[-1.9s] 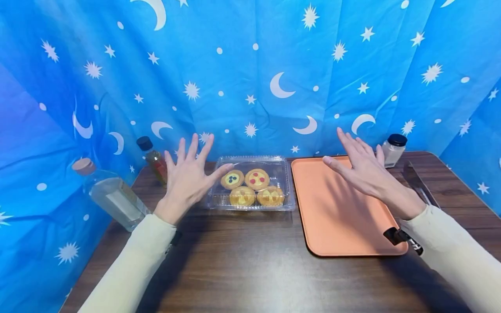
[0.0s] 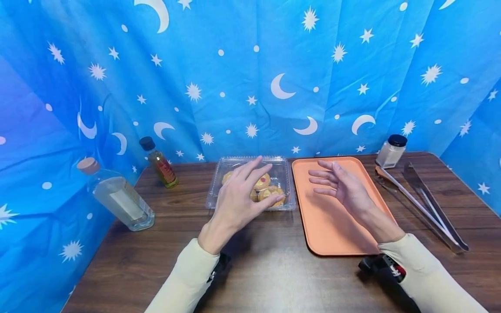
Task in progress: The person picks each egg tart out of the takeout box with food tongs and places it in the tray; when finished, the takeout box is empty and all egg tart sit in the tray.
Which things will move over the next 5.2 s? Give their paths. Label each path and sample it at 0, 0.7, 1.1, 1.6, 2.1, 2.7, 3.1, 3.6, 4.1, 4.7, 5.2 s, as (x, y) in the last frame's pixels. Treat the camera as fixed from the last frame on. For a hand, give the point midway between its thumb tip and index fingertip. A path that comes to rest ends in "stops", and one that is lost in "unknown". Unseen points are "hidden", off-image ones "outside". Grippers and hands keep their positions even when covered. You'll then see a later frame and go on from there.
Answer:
left hand: (279, 181) (282, 196) (284, 204) (286, 207) (285, 208) (284, 207) (283, 206) (282, 207) (283, 208) (284, 205) (283, 203)
right hand: (327, 162) (309, 184) (304, 195) (296, 207) (294, 208) (293, 207) (294, 207) (295, 209) (295, 209) (298, 202) (294, 202)

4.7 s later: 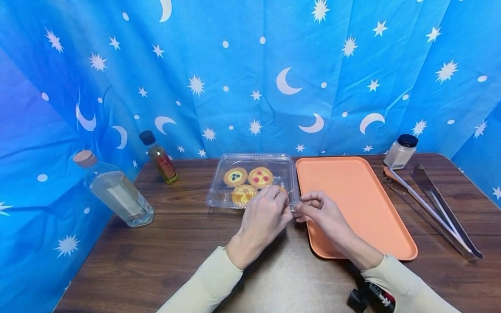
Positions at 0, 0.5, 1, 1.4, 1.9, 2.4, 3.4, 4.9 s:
left hand: (288, 205) (287, 203) (277, 203) (265, 193) (227, 188) (222, 191) (218, 191) (215, 186)

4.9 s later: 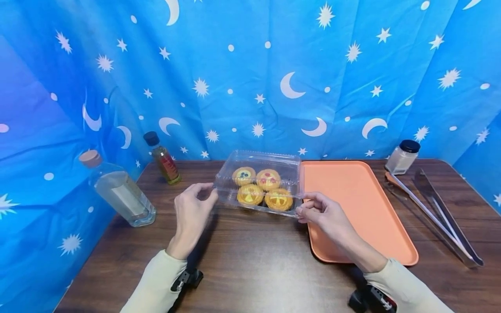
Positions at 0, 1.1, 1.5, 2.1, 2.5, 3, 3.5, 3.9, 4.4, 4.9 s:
clear plastic takeout box: (261, 182) (260, 188) (259, 193) (260, 196) (260, 201) (259, 208) stops
egg tart with blueberries: (244, 177) (239, 195) (237, 203) (238, 206) (237, 211) stops
left hand: (218, 187) (213, 145) (214, 128) (224, 144) (225, 156) (224, 168) (224, 173) (218, 193) (218, 198) (222, 201)
right hand: (302, 202) (307, 216) (309, 226) (309, 235) (310, 240) (312, 242) (313, 242) (312, 240) stops

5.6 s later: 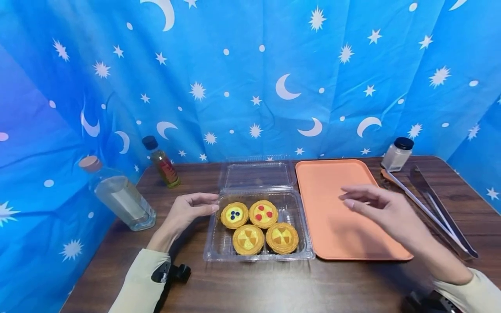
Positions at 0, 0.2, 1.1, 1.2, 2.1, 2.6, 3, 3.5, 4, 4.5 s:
metal food tongs: (429, 208) (429, 208) (429, 208) (429, 209) (426, 196) (423, 188) (397, 184) (341, 184) (293, 193) (261, 205)
right hand: (346, 196) (378, 180) (425, 190) (425, 195) (433, 193) (434, 187) (410, 185) (353, 187) (306, 194) (274, 205)

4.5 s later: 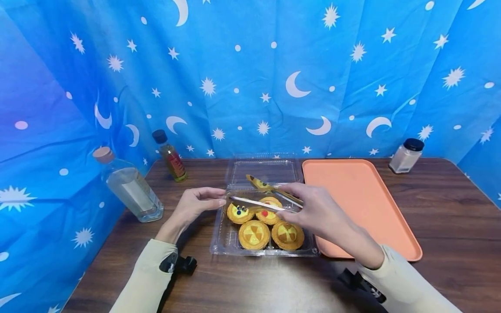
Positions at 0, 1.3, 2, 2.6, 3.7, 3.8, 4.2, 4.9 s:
metal food tongs: (270, 200) (262, 212) (261, 212) (262, 211) (282, 195) (286, 193) (305, 180) (330, 162)
egg tart with blueberries: (241, 211) (241, 211) (240, 210) (242, 209) (258, 188) (262, 187) (280, 171) (307, 152)
right hand: (281, 201) (272, 215) (270, 215) (272, 214) (294, 201) (298, 199) (316, 185) (342, 167)

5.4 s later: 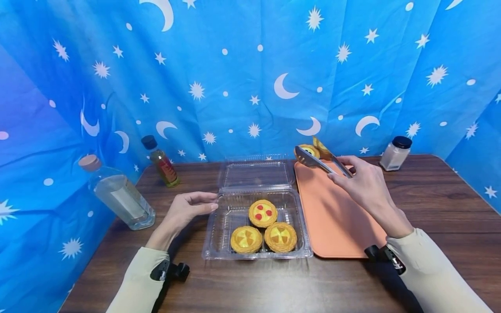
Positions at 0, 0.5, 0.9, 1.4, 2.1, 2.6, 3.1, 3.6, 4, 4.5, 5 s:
metal food tongs: (327, 163) (329, 165) (329, 167) (329, 169) (329, 169) (321, 165) (308, 173) (292, 192) (283, 208) (275, 225) (272, 231)
egg tart with blueberries: (308, 154) (311, 159) (312, 163) (313, 166) stops
right hand: (337, 167) (339, 170) (339, 172) (337, 175) (339, 174) (333, 170) (318, 176) (305, 196) (295, 210) (286, 224) (282, 229)

